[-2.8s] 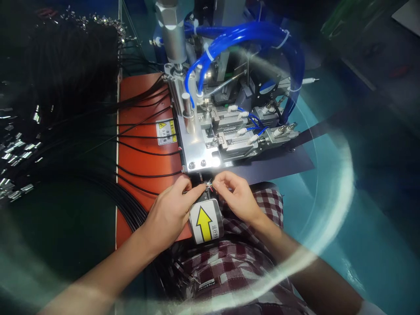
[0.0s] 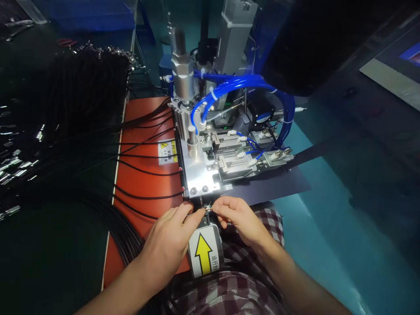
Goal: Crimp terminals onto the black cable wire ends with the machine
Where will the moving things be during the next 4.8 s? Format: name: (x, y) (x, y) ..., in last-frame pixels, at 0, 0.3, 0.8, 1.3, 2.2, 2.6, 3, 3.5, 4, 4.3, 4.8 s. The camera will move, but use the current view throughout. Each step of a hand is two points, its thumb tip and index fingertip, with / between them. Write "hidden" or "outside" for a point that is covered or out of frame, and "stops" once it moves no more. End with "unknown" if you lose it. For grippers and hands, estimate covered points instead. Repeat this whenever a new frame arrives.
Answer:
black cable with stripped wire ends: (207, 208) (207, 206) (207, 206) (205, 206) (205, 208) (206, 207) (207, 208) (210, 209) (200, 213) (193, 218) (156, 199)
left hand: (192, 221)/(204, 211) (189, 220)/(204, 210) (188, 220)/(204, 210) (188, 220)/(203, 210) (188, 225)/(201, 212) (185, 223)/(201, 212) (186, 222)/(201, 212) (190, 223)/(207, 211) (184, 223)/(196, 216) (151, 248)/(175, 220) (154, 245)/(175, 218)
right hand: (213, 207)/(215, 214) (215, 202)/(215, 211) (215, 208)/(214, 210) (211, 203)/(212, 208) (211, 201)/(215, 211) (220, 198)/(222, 212) (212, 204)/(214, 212) (213, 200)/(216, 213) (212, 203)/(215, 214) (211, 204)/(215, 214) (231, 209)/(231, 221)

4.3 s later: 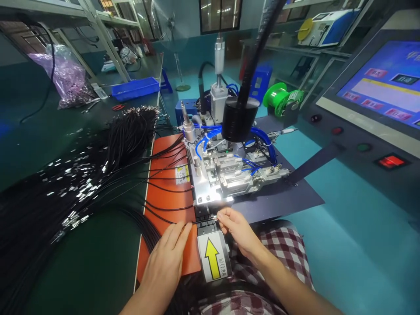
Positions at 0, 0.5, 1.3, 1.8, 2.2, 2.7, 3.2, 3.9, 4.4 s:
black cable with stripped wire ends: (202, 220) (178, 205) stops
black cable with stripped wire ends: hidden hidden (207, 235) (225, 233) (225, 239) (226, 239) (226, 241) (222, 231) (221, 231)
left hand: (173, 247)/(190, 226) (176, 244)/(191, 224) (193, 241)/(200, 241) (224, 232)/(228, 241) (224, 238)/(227, 250) (222, 241)/(231, 242) (223, 241)/(233, 244) (219, 236)/(223, 242) (221, 234)/(221, 237)
right hand: (217, 211)/(221, 221) (234, 217)/(236, 229) (234, 228)/(226, 235) (232, 229)/(233, 239) (226, 231)/(228, 240) (233, 239)/(226, 233) (232, 244)/(238, 246) (231, 229)/(228, 239) (222, 235)/(226, 240)

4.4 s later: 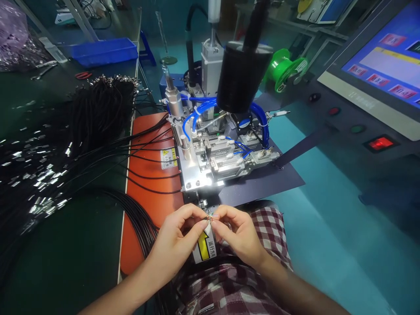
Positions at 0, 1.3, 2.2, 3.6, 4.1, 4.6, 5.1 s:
black cable with stripped wire ends: (209, 218) (209, 220) (211, 222) (211, 228) (211, 226) stops
right hand: (211, 222)/(215, 226) (214, 222)/(215, 227) (217, 225)/(214, 225) (217, 223)/(216, 226) (217, 227)/(218, 232) (219, 227)/(219, 232) (217, 219)/(216, 225)

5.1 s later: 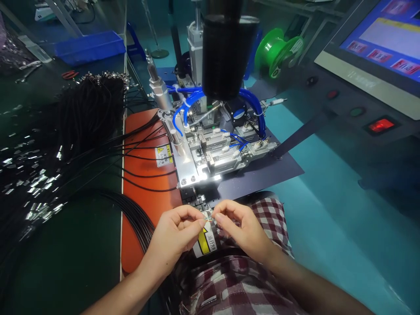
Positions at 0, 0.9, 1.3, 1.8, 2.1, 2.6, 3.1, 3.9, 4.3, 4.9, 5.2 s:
black cable with stripped wire ends: (207, 220) (208, 222) (205, 220) (206, 222) (207, 220) (198, 203) (201, 198) stops
left hand: (208, 218)/(203, 224) (210, 220)/(207, 227) (208, 218)/(204, 226) (209, 218)/(205, 227) (210, 218)/(206, 221) (186, 210)/(198, 206) (185, 211)/(200, 200) stops
right hand: (214, 215)/(214, 220) (212, 216)/(216, 225) (210, 216)/(208, 221) (208, 215)/(213, 224) (208, 215)/(214, 224) (207, 196)/(211, 203) stops

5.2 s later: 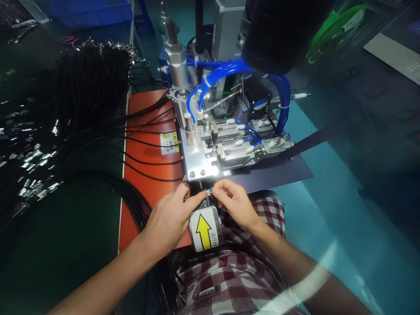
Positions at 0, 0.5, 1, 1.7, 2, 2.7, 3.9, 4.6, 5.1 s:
left hand: (188, 203)/(205, 192) (188, 202)/(205, 192) (189, 202)/(205, 192) (191, 200)/(205, 192) (193, 202)/(203, 193) (188, 202)/(204, 195) (187, 203)/(197, 203) (182, 208)/(196, 195) (190, 209)/(204, 197)

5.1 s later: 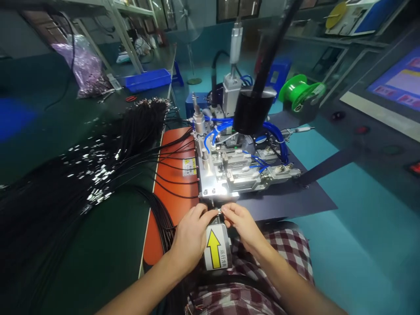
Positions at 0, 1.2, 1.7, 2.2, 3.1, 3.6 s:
black cable with stripped wire ends: (218, 211) (179, 201) stops
black cable with stripped wire ends: hidden hidden (187, 241) (200, 232) (226, 226) (222, 218)
left hand: (203, 222)/(215, 213) (180, 213)/(188, 199) (182, 226)/(188, 227) (187, 233)/(188, 243) (223, 228)/(231, 227) (219, 222)/(227, 223)
right hand: (220, 205)/(223, 214) (236, 209)/(235, 218) (240, 211)/(240, 223) (227, 225)/(226, 225) (228, 228)/(228, 228) (231, 218)/(233, 223)

